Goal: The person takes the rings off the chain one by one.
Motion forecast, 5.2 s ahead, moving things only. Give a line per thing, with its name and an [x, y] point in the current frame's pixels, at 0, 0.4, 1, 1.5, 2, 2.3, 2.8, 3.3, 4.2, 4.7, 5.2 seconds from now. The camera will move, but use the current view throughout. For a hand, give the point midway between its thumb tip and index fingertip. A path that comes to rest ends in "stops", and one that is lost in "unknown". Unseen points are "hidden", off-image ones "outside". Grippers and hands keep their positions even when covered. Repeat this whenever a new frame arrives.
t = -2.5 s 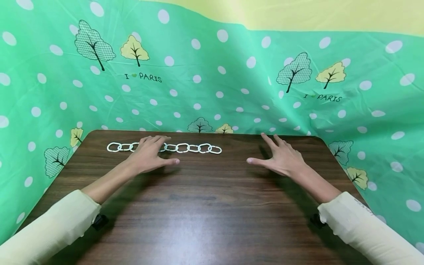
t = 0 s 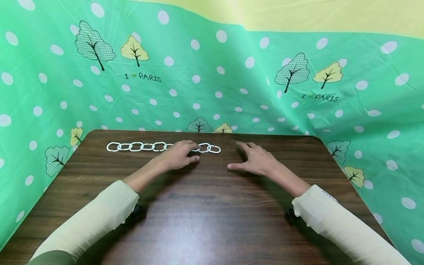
white plastic chain: [154, 146] [154, 146] [154, 146] [154, 146] [154, 146] [156, 148] [156, 149] [156, 151] [155, 151] [158, 153] [162, 153]
white plastic ring: [214, 149] [214, 149] [214, 149] [214, 149] [215, 151] [215, 154] [216, 155] [217, 155] [215, 149] [215, 142] [213, 137]
left hand: [206, 152] [213, 153] [215, 154] [216, 153] [217, 155] [217, 158] [216, 158] [219, 155] [218, 147] [219, 138] [215, 133]
right hand: [240, 153] [235, 154] [230, 157] [225, 153] [224, 155] [224, 158] [224, 159] [225, 159] [224, 151] [225, 144] [224, 139]

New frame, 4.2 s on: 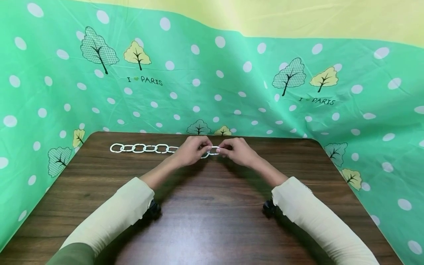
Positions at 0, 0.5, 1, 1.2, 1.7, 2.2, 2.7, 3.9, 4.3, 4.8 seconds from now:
white plastic chain: [156, 149] [160, 150] [162, 150] [163, 151] [164, 151] [164, 151] [165, 151] [168, 150] [168, 151] [175, 152]
white plastic ring: [214, 150] [214, 143] [213, 138] [212, 137] [211, 136] stops
white plastic ring: [205, 154] [205, 148] [204, 144] [204, 144] [205, 143] [205, 142] [205, 142] [206, 141] [207, 140] [209, 145]
left hand: [218, 148] [218, 140] [215, 135] [212, 135] [211, 139] stops
right hand: [223, 152] [224, 145] [223, 141] [223, 140] [222, 139] stops

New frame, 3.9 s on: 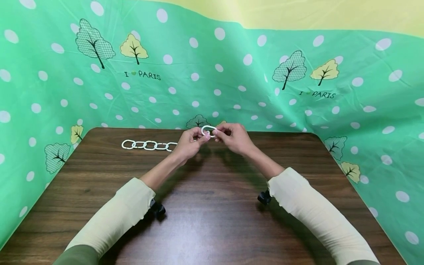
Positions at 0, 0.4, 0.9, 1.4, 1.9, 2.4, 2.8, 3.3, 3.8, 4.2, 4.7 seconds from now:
white plastic chain: [168, 146] [167, 147] [175, 148] [193, 160] [197, 154] stops
white plastic ring: [209, 131] [210, 132] [208, 131] [211, 128] [214, 124] [212, 127] [209, 130] [210, 129] [220, 126] [232, 131] [243, 138]
right hand: [219, 133] [219, 133] [219, 131] [222, 129] [224, 127] [222, 130] [219, 133] [221, 130] [230, 127] [243, 131] [256, 138]

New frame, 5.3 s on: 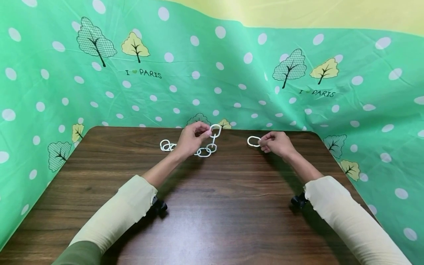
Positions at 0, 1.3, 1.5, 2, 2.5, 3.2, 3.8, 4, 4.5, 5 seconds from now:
right hand: [267, 142] [271, 142] [270, 142] [270, 140] [267, 137] [251, 134] [238, 132] [236, 131] [230, 129] [229, 129]

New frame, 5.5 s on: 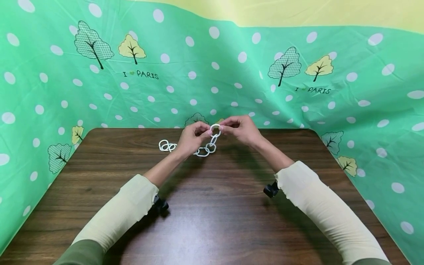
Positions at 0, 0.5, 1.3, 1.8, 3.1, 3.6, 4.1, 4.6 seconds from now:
left hand: [218, 131] [218, 132] [219, 140] [222, 144] [220, 139] [219, 139] stops

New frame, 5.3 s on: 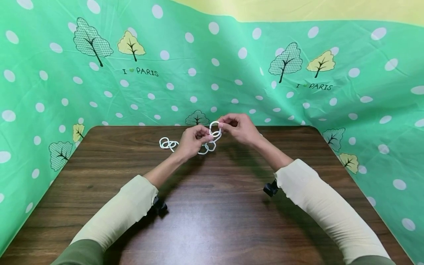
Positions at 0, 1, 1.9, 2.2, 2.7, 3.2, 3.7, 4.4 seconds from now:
white plastic ring: [215, 128] [231, 130] [253, 135] [259, 135] [267, 135] stops
right hand: [224, 125] [241, 125] [263, 131] [269, 131] [278, 131] [282, 133] stops

